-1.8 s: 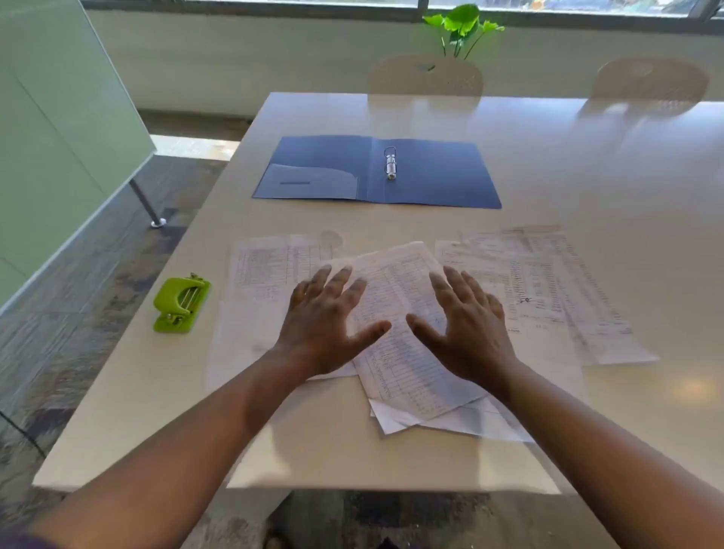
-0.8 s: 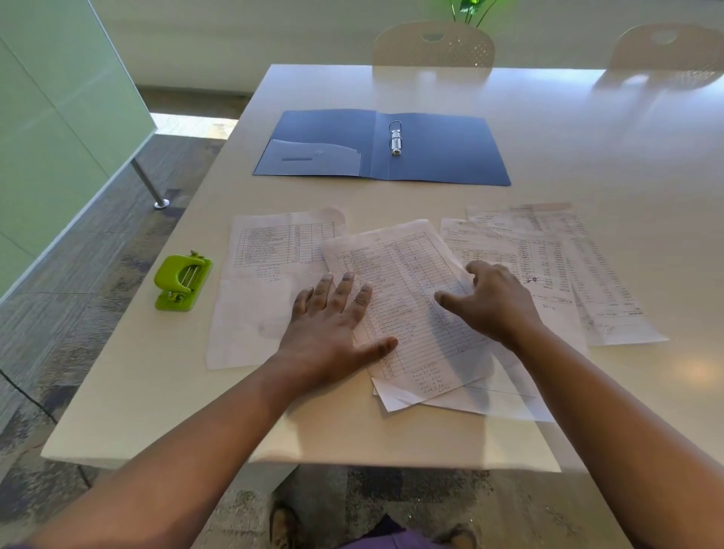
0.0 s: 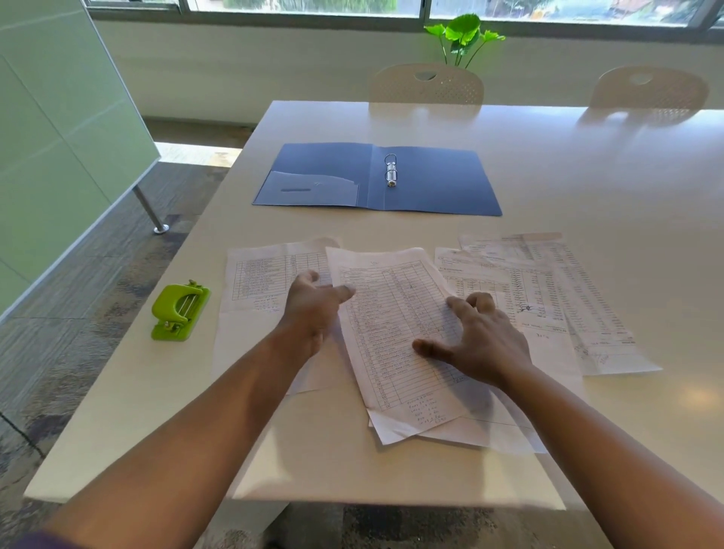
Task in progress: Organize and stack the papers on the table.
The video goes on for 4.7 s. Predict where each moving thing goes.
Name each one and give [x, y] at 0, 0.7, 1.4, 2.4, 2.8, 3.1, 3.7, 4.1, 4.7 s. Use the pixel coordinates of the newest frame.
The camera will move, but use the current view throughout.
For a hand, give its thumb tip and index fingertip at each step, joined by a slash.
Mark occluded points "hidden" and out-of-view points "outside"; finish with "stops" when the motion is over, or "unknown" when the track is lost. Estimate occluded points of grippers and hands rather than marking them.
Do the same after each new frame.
paper sheet with full-page table: [402, 340] [431, 296] [491, 335] [497, 305] [511, 265] [514, 253] [517, 239] [496, 234] [422, 258]
paper sheet with table and faint notes: [458, 432] [458, 432] [401, 359] [417, 294] [389, 235] [373, 214] [340, 234] [350, 222] hidden
left hand: [352, 290]/[324, 277] [368, 239]/[388, 242] [423, 324]/[400, 287] [400, 234]/[388, 247] [357, 157]/[344, 173] [327, 128]/[323, 136] [306, 147]/[301, 153] [314, 142]/[319, 141] [357, 167]/[376, 179]
right hand: [413, 345]/[451, 297] [475, 289]/[480, 278] [538, 324]/[533, 315] [548, 302]/[541, 300] [569, 270]/[555, 266] [572, 264]/[558, 258] [586, 238]/[567, 240] [562, 234]/[541, 236] [485, 244]/[485, 230]

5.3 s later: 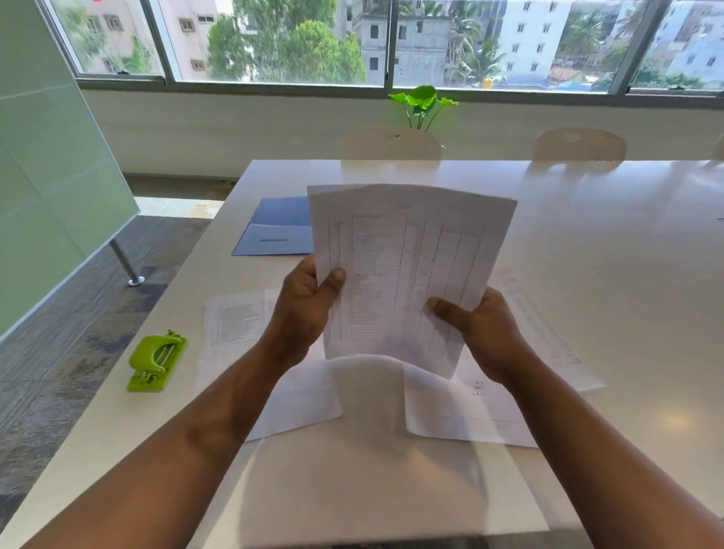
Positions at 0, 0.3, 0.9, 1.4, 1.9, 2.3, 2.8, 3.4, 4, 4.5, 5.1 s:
paper sheet with full-page table: [402, 277] [408, 282] [388, 296] [387, 358] [389, 359] [388, 356] [389, 307] [376, 388] [330, 298] [331, 333] hidden
paper sheet with dark ink scribbles: [458, 402] [458, 402] [458, 402] [489, 356] [491, 358] [493, 352] [480, 286] [414, 275] [448, 238] [418, 304] [407, 289]
left hand: [342, 262]/[352, 252] [350, 281]/[360, 267] [339, 289]/[346, 290] [352, 337]/[356, 342] [354, 337]/[358, 340] [355, 337]/[359, 342] [347, 291]/[363, 295] [354, 302]/[367, 290] [299, 296]/[310, 291] [331, 294]/[344, 285] [349, 290]/[352, 282]
right hand: [431, 298]/[430, 280] [430, 312]/[430, 288] [505, 311]/[485, 293] [485, 366]/[526, 348] [486, 372]/[522, 352] [512, 340]/[524, 347] [475, 285]/[473, 285] [377, 326]/[387, 333] [507, 231]/[508, 229] [475, 284]/[474, 283] [457, 286]/[472, 270]

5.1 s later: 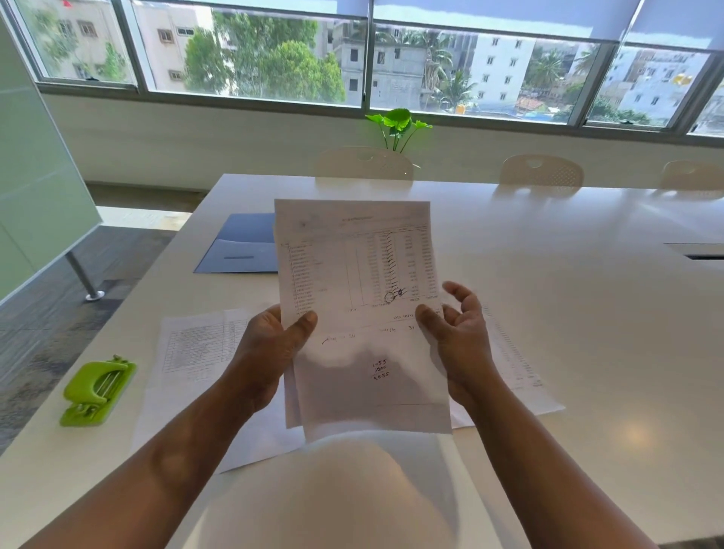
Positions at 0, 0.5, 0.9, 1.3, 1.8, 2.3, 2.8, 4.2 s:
paper sheet with dark ink scribbles: [364, 317] [370, 307] [373, 306] [372, 311] [365, 360] [360, 362] [333, 339] hidden
creased paper sheet with number columns: [509, 368] [509, 368] [509, 368] [509, 368] [463, 354] [470, 362] [462, 320] [377, 303]
left hand: [311, 313]/[314, 305] [309, 303]/[315, 295] [314, 317]/[322, 310] [322, 317]/[329, 314] [319, 352]/[327, 349] [316, 360]/[324, 358] [297, 332]/[300, 330] [319, 301]/[323, 294]
right hand: [421, 309]/[435, 293] [409, 321]/[408, 300] [399, 337]/[399, 314] [415, 332]/[412, 317] [484, 370]/[523, 360] [526, 359]/[523, 363] [521, 337]/[514, 339] [407, 322]/[408, 303]

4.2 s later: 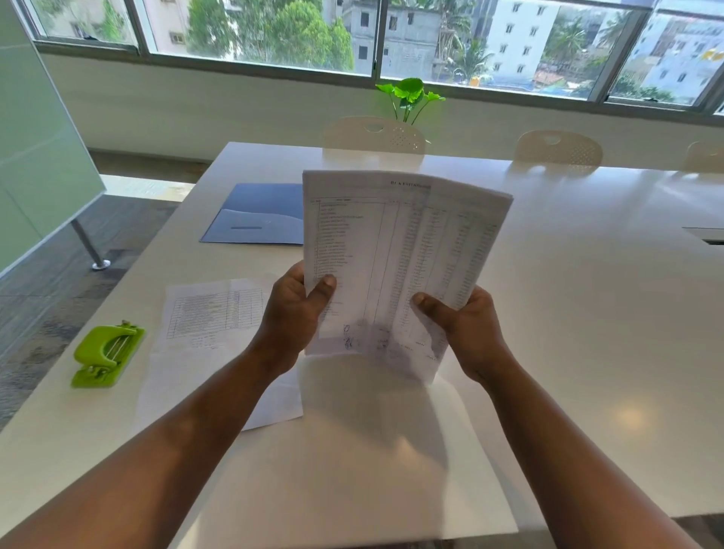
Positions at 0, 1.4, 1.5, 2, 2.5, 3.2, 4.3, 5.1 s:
creased paper sheet with number columns: [394, 272] [410, 267] [414, 261] [405, 271] [389, 300] [354, 315] [339, 333] [440, 246]
paper sheet with short table: [215, 345] [215, 345] [215, 345] [215, 345] [221, 350] [236, 350] [240, 369] [321, 266]
left hand: [329, 272]/[333, 265] [343, 308]/[353, 297] [341, 300]/[349, 287] [335, 296]/[341, 287] [289, 352]/[251, 321] [264, 330]/[244, 307] [270, 343]/[224, 318] [265, 251]/[277, 256]
right hand: [418, 296]/[420, 277] [433, 295]/[428, 284] [434, 293]/[429, 281] [425, 302]/[423, 293] [414, 309]/[414, 313] [386, 326]/[379, 313] [372, 339]/[372, 331] [396, 314]/[399, 314]

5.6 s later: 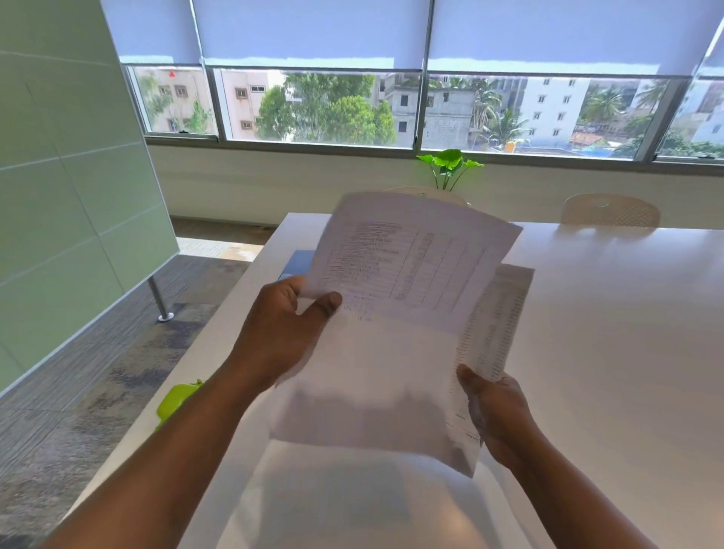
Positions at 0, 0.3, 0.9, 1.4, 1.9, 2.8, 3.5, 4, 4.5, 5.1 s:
creased paper sheet with number columns: [498, 323] [480, 328] hidden hidden hidden hidden hidden hidden hidden hidden
paper sheet with short table: [390, 323] [372, 369] [394, 375] [405, 353] [408, 356] [372, 363] [391, 336] [400, 355] [408, 354] [408, 354]
left hand: [336, 294]/[339, 288] [339, 339]/[338, 335] [344, 342]/[344, 333] [345, 332]/[352, 319] [358, 359]/[358, 338] [330, 351]/[335, 339] [322, 347]/[315, 326] [327, 341]/[322, 321] [337, 355]/[339, 342] [336, 360]/[342, 351]
right hand: [460, 370]/[456, 364] [461, 368]/[444, 362] [438, 367]/[424, 357] [437, 356]/[436, 337] [433, 378]/[435, 352] [452, 383]/[432, 379] [448, 366]/[446, 342] [457, 363]/[457, 355] [457, 379]/[458, 362] [460, 380]/[461, 362]

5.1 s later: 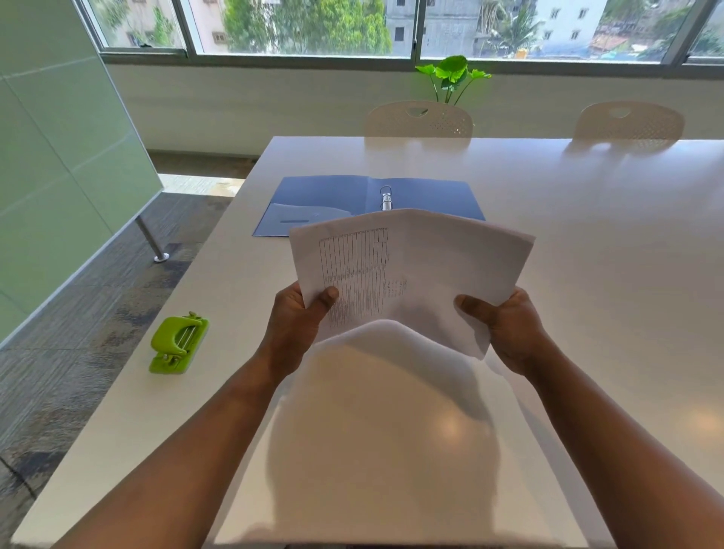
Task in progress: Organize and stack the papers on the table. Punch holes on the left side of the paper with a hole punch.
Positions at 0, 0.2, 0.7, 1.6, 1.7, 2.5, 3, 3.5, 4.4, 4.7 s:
paper sheet with short table: [405, 275] [407, 281] [397, 318] [408, 239] [413, 252] [410, 277] [415, 295] [398, 299] [359, 316] [395, 311]
green hole punch: [178, 343] [178, 343] [178, 343] [178, 343] [178, 343] [178, 343] [178, 343] [178, 343] [173, 346] [236, 328]
left hand: [329, 287]/[336, 278] [325, 269]/[328, 261] [351, 252]/[348, 265] [343, 263]/[349, 246] [348, 271]/[353, 255] [354, 284]/[361, 274] [342, 363]/[338, 345] [286, 365]/[294, 345] [187, 320]/[174, 326] [246, 303]/[233, 308]
right hand: [459, 303]/[462, 284] [466, 299]/[471, 278] [442, 279]/[434, 272] [457, 266]/[454, 249] [449, 281]/[447, 257] [439, 278]/[432, 271] [440, 296]/[438, 283] [424, 297]/[428, 286] [383, 311]/[384, 305] [419, 309]/[418, 299]

